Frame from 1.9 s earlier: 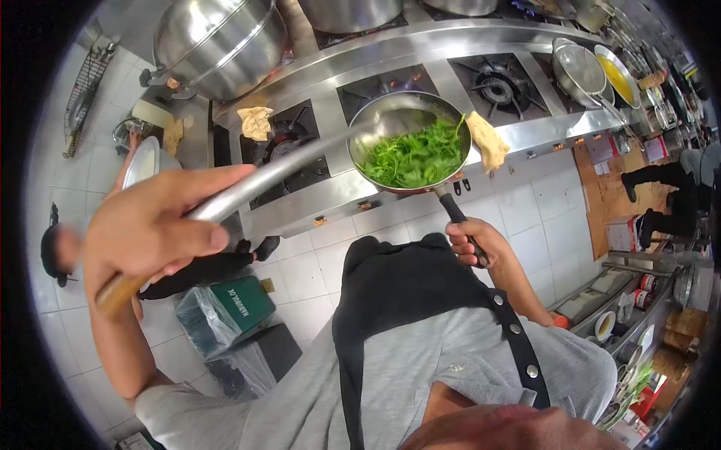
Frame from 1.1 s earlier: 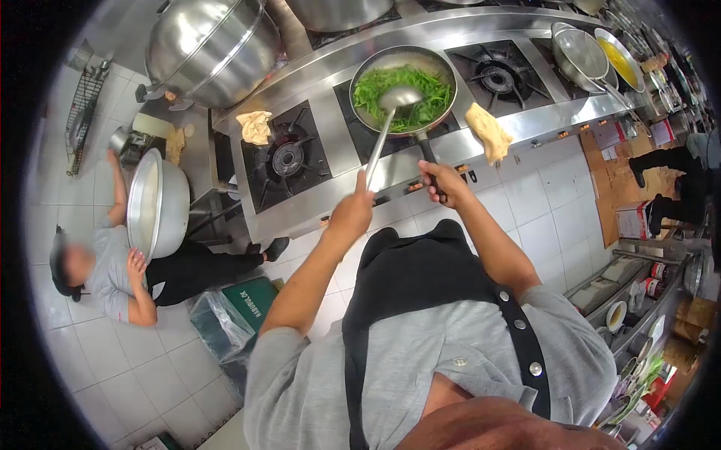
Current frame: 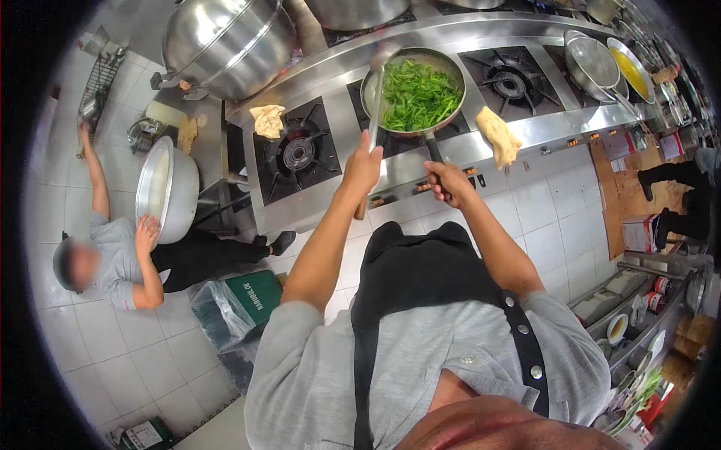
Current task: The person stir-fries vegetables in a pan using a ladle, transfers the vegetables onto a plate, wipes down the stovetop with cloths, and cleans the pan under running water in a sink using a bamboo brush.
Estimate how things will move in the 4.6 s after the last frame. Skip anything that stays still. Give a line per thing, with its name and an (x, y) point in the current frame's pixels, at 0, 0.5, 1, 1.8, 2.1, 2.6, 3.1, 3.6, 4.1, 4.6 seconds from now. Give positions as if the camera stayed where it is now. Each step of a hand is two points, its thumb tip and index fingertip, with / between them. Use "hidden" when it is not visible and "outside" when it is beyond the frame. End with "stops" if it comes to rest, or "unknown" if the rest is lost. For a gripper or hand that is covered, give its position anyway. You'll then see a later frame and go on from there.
frying pan with black handle: (413, 94) (417, 138) (418, 98) (420, 99) (420, 99) (420, 100) (418, 99) (423, 127) (416, 98) (414, 98)
long metal ladle with wooden grip: (374, 124) (270, 173) (323, 150) (388, 155) (386, 152) (397, 152) (388, 157) (313, 158) (339, 153) (397, 156)
leafy green vegetables: (417, 96) (420, 148) (417, 89) (421, 103) (421, 102) (420, 98) (424, 97) (428, 130) (424, 66) (415, 91)
left hand: (383, 158)/(371, 140) (231, 232)/(258, 173) (308, 203)/(302, 160) (377, 192)/(371, 171) (376, 185)/(371, 164) (388, 190)/(381, 169) (380, 187)/(370, 169) (297, 206)/(302, 163) (323, 197)/(318, 155) (385, 191)/(375, 171)
right hand: (429, 161)/(433, 173) (456, 210)/(468, 222) (426, 172)/(435, 184) (430, 172)/(439, 181) (429, 173)/(438, 182) (427, 172)/(433, 180) (429, 169)/(435, 178) (449, 199)/(460, 210) (430, 173)/(438, 185) (429, 169)/(432, 177)

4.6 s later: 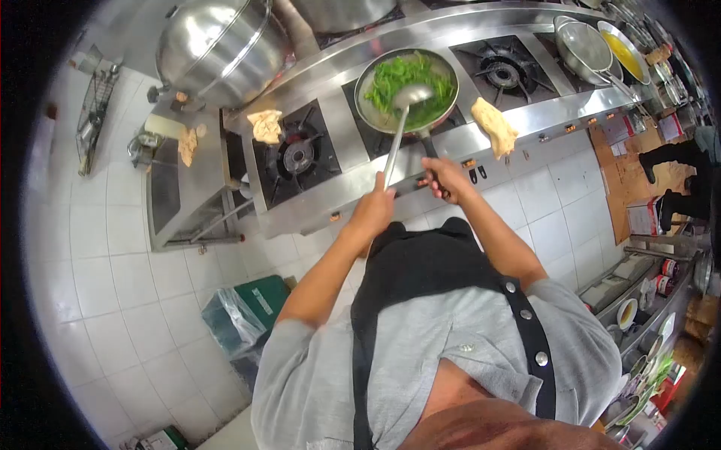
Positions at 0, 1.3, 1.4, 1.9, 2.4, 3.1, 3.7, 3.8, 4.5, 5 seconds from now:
frying pan with black handle: (407, 93) (405, 93) (406, 105) (406, 96) (404, 98) (406, 98) (405, 99) (405, 99) (411, 119) (415, 118)
long metal ladle with wooden grip: (394, 152) (391, 148) (356, 155) (340, 156) (375, 141) (387, 151) (366, 149) (362, 153) (310, 165) (322, 193)
leafy green vegetables: (408, 87) (408, 109) (414, 114) (405, 66) (409, 101) (405, 95) (406, 96) (408, 95) (418, 122) (404, 82)
left hand: (385, 188)/(374, 168) (381, 179)/(373, 157) (347, 188)/(343, 159) (326, 198)/(321, 159) (375, 181)/(362, 161) (382, 178)/(376, 164) (366, 182)/(364, 173) (372, 186)/(367, 174) (301, 212)/(304, 180) (301, 227)/(311, 188)
right hand: (427, 163)/(430, 171) (429, 157)/(431, 164) (431, 171)/(438, 179) (422, 167)/(432, 180) (427, 160)/(430, 175) (427, 159)/(432, 173) (428, 159)/(432, 172) (428, 160)/(432, 174) (440, 186)/(449, 197) (441, 187)/(449, 201)

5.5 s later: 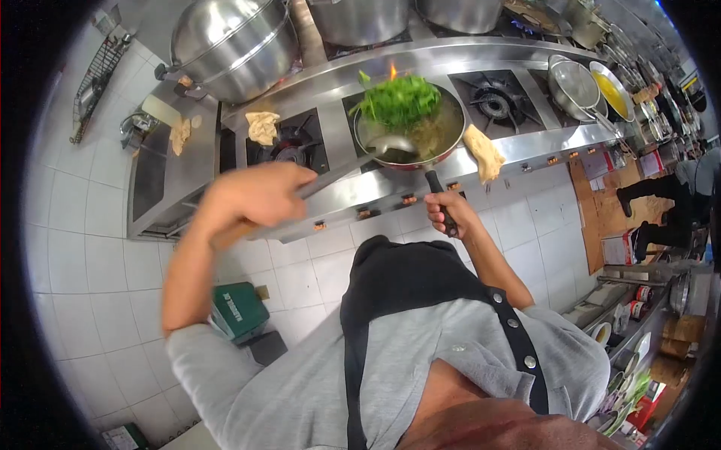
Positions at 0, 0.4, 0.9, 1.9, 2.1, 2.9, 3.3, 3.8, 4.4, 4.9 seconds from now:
frying pan with black handle: (410, 128) (401, 109) (405, 113) (405, 113) (406, 113) (404, 113) (409, 141) (411, 128) (408, 97) (408, 87)
long metal ladle with wooden grip: (321, 182) (337, 156) (383, 170) (374, 148) (384, 166) (389, 156) (304, 171) (326, 164) (347, 151) (329, 147)
leafy green vegetables: (400, 100) (402, 77) (404, 116) (405, 119) (402, 114) (411, 125) (422, 148) (412, 132) (406, 92) (405, 78)
left hand: (302, 203)/(310, 178) (327, 197)/(322, 162) (372, 199)/(363, 181) (369, 172)/(362, 157) (374, 195)/(367, 176) (380, 182)/(372, 162) (279, 202)/(303, 161) (309, 195)/(324, 160) (328, 189)/(334, 153) (317, 185)/(317, 146)
right hand: (428, 190)/(430, 203) (412, 171)/(421, 182) (421, 176)/(423, 189) (422, 177)/(424, 189) (424, 178)/(425, 191) (427, 171)/(426, 180) (439, 200)/(448, 213) (435, 185)/(444, 198) (420, 169)/(430, 184) (413, 156)/(420, 165)

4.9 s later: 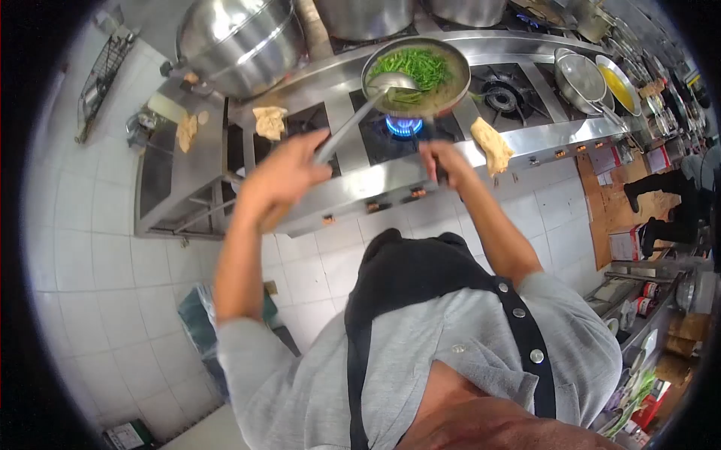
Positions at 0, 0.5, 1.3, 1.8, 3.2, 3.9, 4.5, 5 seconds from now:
frying pan with black handle: (416, 80) (411, 106) (411, 106) (411, 106) (411, 106) (411, 106) (411, 111) (417, 109)
long metal ladle with wooden grip: (338, 137) (391, 149) (393, 131) (379, 138) (379, 151) (377, 142) (384, 151) (360, 160)
yellow cloth: (491, 146) (491, 146) (491, 146) (462, 159) (342, 175) (350, 183) stops
leafy green vegetables: (412, 71) (405, 111) (405, 111) (405, 111) (405, 111) (406, 110) (417, 122) (421, 88)
left hand: (326, 175)/(326, 137) (380, 190)/(372, 166) (403, 170)/(393, 163) (374, 168)/(366, 149) (366, 183)/(363, 160) (370, 180)/(363, 160) (365, 183)/(364, 153) (334, 195)/(344, 158)
right hand: (422, 147)/(429, 157) (462, 148)/(462, 151) (464, 79)/(464, 73) (450, 166)/(451, 153) (335, 191)/(329, 185) (426, 159)/(419, 173) (422, 166)/(421, 178) (425, 180)/(431, 191)

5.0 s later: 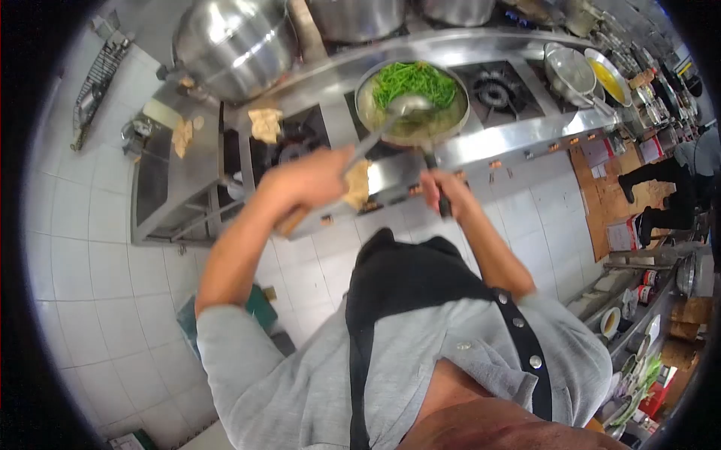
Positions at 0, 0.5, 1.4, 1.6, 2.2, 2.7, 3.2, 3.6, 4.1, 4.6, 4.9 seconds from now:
frying pan with black handle: (412, 106) (416, 111) (413, 93) (408, 108) (408, 107) (407, 107) (407, 106) (406, 143) (414, 131) (411, 117) (412, 128)
long metal ladle with wooden grip: (360, 152) (362, 150) (357, 140) (341, 151) (375, 146) (369, 145) (388, 138) (304, 154) (316, 168) (324, 154) (326, 177)
leafy green vegetables: (415, 85) (410, 77) (409, 65) (409, 96) (407, 115) (408, 114) (417, 116) (413, 162) (413, 130) (409, 124) (405, 92)
left hand: (336, 187)/(344, 151) (343, 180)/(348, 153) (341, 173)/(345, 141) (335, 193)/(330, 159) (368, 181)/(366, 164) (359, 167)/(354, 154) (382, 159)/(373, 142) (274, 187)/(299, 151) (298, 190)/(316, 158) (312, 183)/(326, 153) (311, 201)/(327, 165)
right hand: (424, 173)/(430, 182) (427, 177)/(433, 190) (414, 158)/(423, 169) (414, 160)/(421, 173) (419, 163)/(421, 174) (420, 161)/(422, 173) (422, 157)/(423, 167) (432, 201)/(446, 211) (434, 185)/(444, 196) (424, 166)/(434, 176) (429, 185)/(436, 198)

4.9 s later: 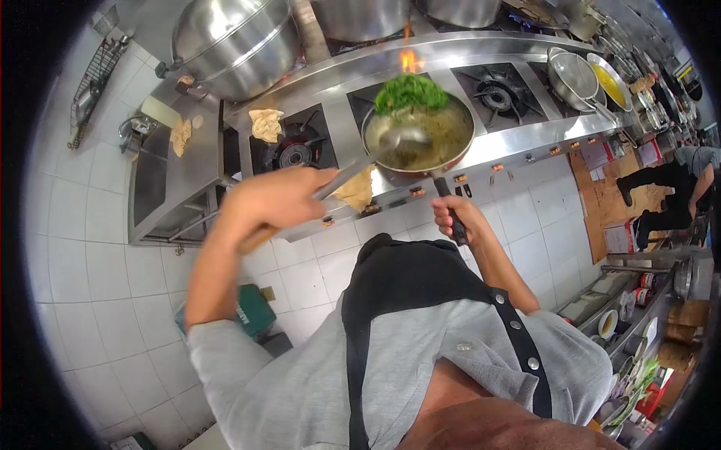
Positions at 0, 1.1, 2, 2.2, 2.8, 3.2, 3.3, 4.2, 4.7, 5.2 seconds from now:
frying pan with black handle: (418, 132) (412, 111) (420, 109) (421, 107) (417, 107) (415, 108) (415, 110) (420, 132) (426, 133) (424, 139)
long metal ladle with wooden grip: (336, 183) (345, 145) (379, 135) (385, 165) (374, 140) (392, 157) (385, 156) (328, 159) (328, 185) (320, 187)
leafy green vegetables: (410, 94) (413, 108) (419, 112) (422, 103) (420, 110) (416, 107) (416, 110) (422, 138) (419, 102) (418, 121)
left hand: (321, 209)/(336, 171) (347, 190)/(336, 161) (372, 164)/(366, 143) (371, 187)/(365, 162) (372, 173)/(360, 153) (380, 178)/(372, 156) (377, 185)/(370, 165) (312, 200)/(320, 158) (306, 211)/(325, 166) (305, 210)/(324, 169)
right hand: (436, 192)/(443, 204) (421, 167)/(426, 177) (426, 168)/(429, 178) (427, 168)/(430, 176) (427, 168)/(429, 175) (426, 168)/(429, 176) (426, 169)/(429, 177) (438, 192)/(445, 201) (446, 202)/(457, 214) (448, 196)/(460, 208)

